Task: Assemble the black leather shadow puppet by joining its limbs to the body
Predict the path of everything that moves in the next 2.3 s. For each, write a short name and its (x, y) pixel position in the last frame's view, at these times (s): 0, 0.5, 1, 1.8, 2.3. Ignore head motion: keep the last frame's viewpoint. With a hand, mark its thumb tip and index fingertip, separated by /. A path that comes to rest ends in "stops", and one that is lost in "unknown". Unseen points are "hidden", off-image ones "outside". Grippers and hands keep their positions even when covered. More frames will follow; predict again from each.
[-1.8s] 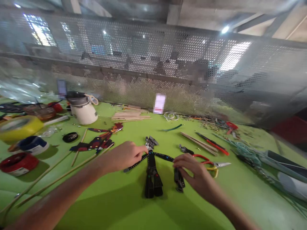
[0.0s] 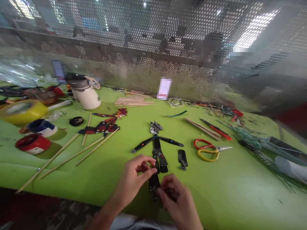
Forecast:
black puppet leg piece: (154, 185) (156, 181) stops
black puppet leg piece: (182, 159) (182, 159) (177, 164) (164, 179) (165, 180)
left hand: (156, 167)/(156, 163) (153, 187)/(160, 178) (153, 187)/(157, 181) (152, 186)/(159, 178) (154, 188)/(160, 180)
right hand: (158, 188)/(163, 189) (184, 167)/(181, 158) (178, 162)/(177, 161) (169, 182)/(166, 177) (169, 183)/(166, 177)

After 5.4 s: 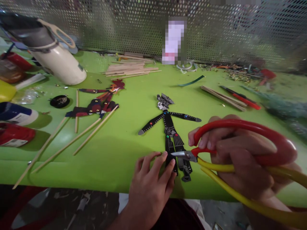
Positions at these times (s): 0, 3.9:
right hand: (220, 150)/(224, 168) (226, 122)/(224, 143)

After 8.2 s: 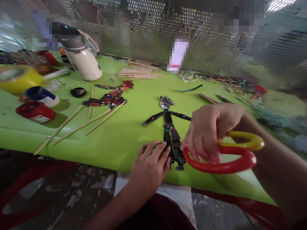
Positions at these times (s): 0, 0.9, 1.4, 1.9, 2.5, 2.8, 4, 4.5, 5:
red and yellow scissors: (216, 153) (212, 121) (214, 120) stops
left hand: (168, 157)/(171, 149) (167, 156)/(171, 148) (167, 155)/(169, 147) (166, 154)/(162, 144) (169, 154)/(168, 150) (168, 154)/(169, 146) (175, 147)/(171, 145) (174, 146)/(180, 141) (178, 147)/(187, 141)
right hand: (224, 147)/(212, 158) (207, 121)/(202, 118) (138, 98)/(136, 98) (27, 89)/(37, 91) (64, 116)/(52, 113) (82, 121)/(75, 123) (177, 135)/(178, 137) (183, 140)/(179, 141) (186, 143)/(186, 142)

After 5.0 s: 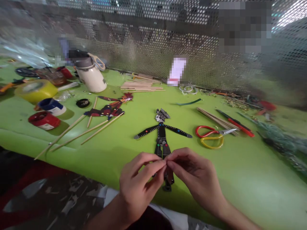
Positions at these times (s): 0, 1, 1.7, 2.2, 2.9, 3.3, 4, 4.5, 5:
black puppet leg piece: (156, 177) (156, 177) (156, 177) (156, 177) (156, 174) (157, 170) hidden hidden hidden
left hand: (161, 166)/(168, 162) (160, 168)/(168, 165) (158, 168)/(164, 166) (142, 177)/(148, 177) (154, 168)/(156, 159) (156, 165)/(158, 162) (157, 165)/(162, 162) (156, 165)/(162, 162) (153, 162)/(160, 161)
right hand: (168, 163)/(168, 163) (167, 171)/(171, 173) (166, 168)/(166, 166) (177, 168)/(175, 167) (163, 162)/(160, 162) (167, 163)/(163, 164) (167, 163)/(164, 165) (165, 162)/(162, 169) (161, 161)/(158, 169)

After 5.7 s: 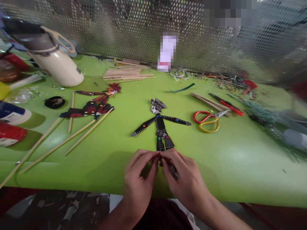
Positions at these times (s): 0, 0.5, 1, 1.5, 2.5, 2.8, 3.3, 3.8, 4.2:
black shadow puppet body: (160, 127) (160, 127) (160, 127) (160, 128) (195, 138) (193, 138) stops
black puppet leg piece: hidden hidden (163, 163) (163, 164) (167, 162) (169, 162) (171, 154) stops
left hand: (156, 159)/(162, 155) (168, 185)/(180, 182) (158, 155)/(157, 150) (159, 154)/(157, 147) (170, 143)/(171, 143) (168, 145)/(170, 145) (168, 143)/(172, 144) (172, 145)/(173, 147) (171, 147)/(175, 148)
right hand: (165, 158)/(159, 161) (179, 177)/(170, 176) (179, 161)/(177, 160) (179, 157)/(179, 158) (184, 155)/(182, 157) (181, 150)/(178, 148) (177, 150)/(176, 148) (176, 150)/(175, 147) (176, 150)/(175, 150)

